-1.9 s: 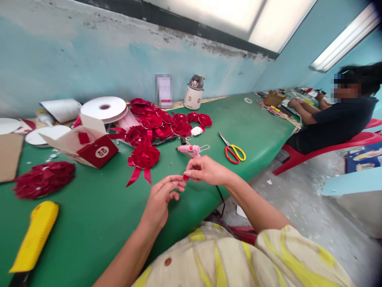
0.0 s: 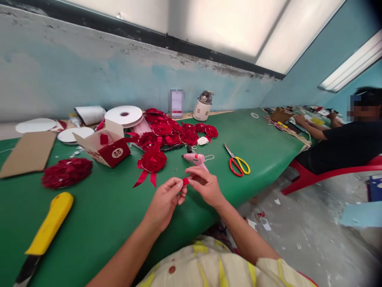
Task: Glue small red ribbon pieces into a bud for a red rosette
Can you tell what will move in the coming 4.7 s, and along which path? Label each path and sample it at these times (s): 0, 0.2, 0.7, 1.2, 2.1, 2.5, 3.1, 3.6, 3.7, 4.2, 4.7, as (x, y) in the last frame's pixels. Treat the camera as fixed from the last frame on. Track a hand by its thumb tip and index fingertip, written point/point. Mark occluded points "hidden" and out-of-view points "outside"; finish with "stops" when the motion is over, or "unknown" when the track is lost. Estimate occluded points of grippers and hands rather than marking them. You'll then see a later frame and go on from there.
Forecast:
small folded red ribbon piece: (186, 182) (182, 178) (184, 179) (185, 180) (185, 182) (183, 181) (185, 179) (178, 175) (179, 176) (179, 179) (165, 174)
left hand: (183, 183)/(185, 188) (181, 180)/(182, 184) (176, 177)/(183, 180) (185, 182)/(184, 181) (186, 183)/(186, 186) (179, 179)/(184, 183) (182, 181)/(183, 183) (176, 177)/(178, 180) (178, 178)/(179, 181) (169, 173)/(176, 177) (157, 167)/(165, 173)
right hand: (191, 181)/(187, 173) (192, 173)/(187, 179) (187, 175)/(187, 179) (188, 176)/(187, 181) (185, 177)/(187, 182) (185, 176)/(187, 180) (188, 171)/(186, 179) (182, 177)/(181, 177) (180, 178)/(181, 179) (181, 179)/(181, 181) (167, 173)/(169, 173)

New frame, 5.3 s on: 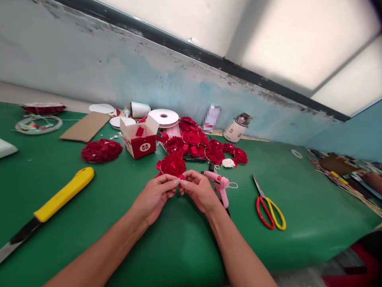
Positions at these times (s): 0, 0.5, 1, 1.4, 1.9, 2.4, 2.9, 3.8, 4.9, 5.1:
small folded red ribbon piece: (181, 178) (181, 180) (180, 179) (181, 178) (180, 177) (178, 177) (183, 181) (186, 182) (156, 161) (153, 160)
left hand: (180, 180)/(180, 183) (182, 181)/(181, 187) (174, 173)/(179, 180) (183, 181)/(183, 182) (182, 181)/(180, 185) (180, 179)/(179, 184) (180, 180)/(184, 184) (183, 182)/(187, 185) (159, 164)/(158, 164) (155, 161)/(153, 163)
right hand: (183, 182)/(184, 178) (184, 182)/(184, 184) (185, 179)/(185, 183) (184, 178)/(184, 181) (182, 180)/(182, 183) (183, 178)/(181, 181) (186, 177)/(186, 180) (187, 175)/(189, 181) (183, 174)/(178, 181) (182, 178)/(179, 182)

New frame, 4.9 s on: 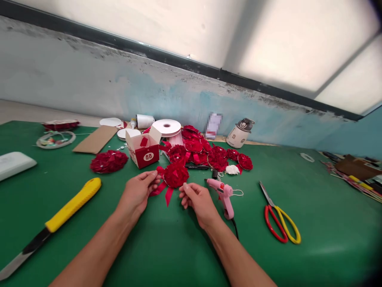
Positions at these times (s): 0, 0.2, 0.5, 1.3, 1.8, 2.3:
small folded red ribbon piece: (159, 171) (156, 170) (157, 165) (148, 172) (171, 179) hidden
left hand: (162, 173)/(161, 173) (158, 171)/(156, 172) (160, 164)/(155, 169) (151, 165)/(150, 172) (168, 173)/(167, 179) (146, 168)/(146, 164)
right hand: (185, 183)/(180, 190) (184, 187)/(182, 192) (182, 189)/(181, 195) (187, 185)/(185, 186) (175, 183)/(176, 182) (191, 171)/(190, 167)

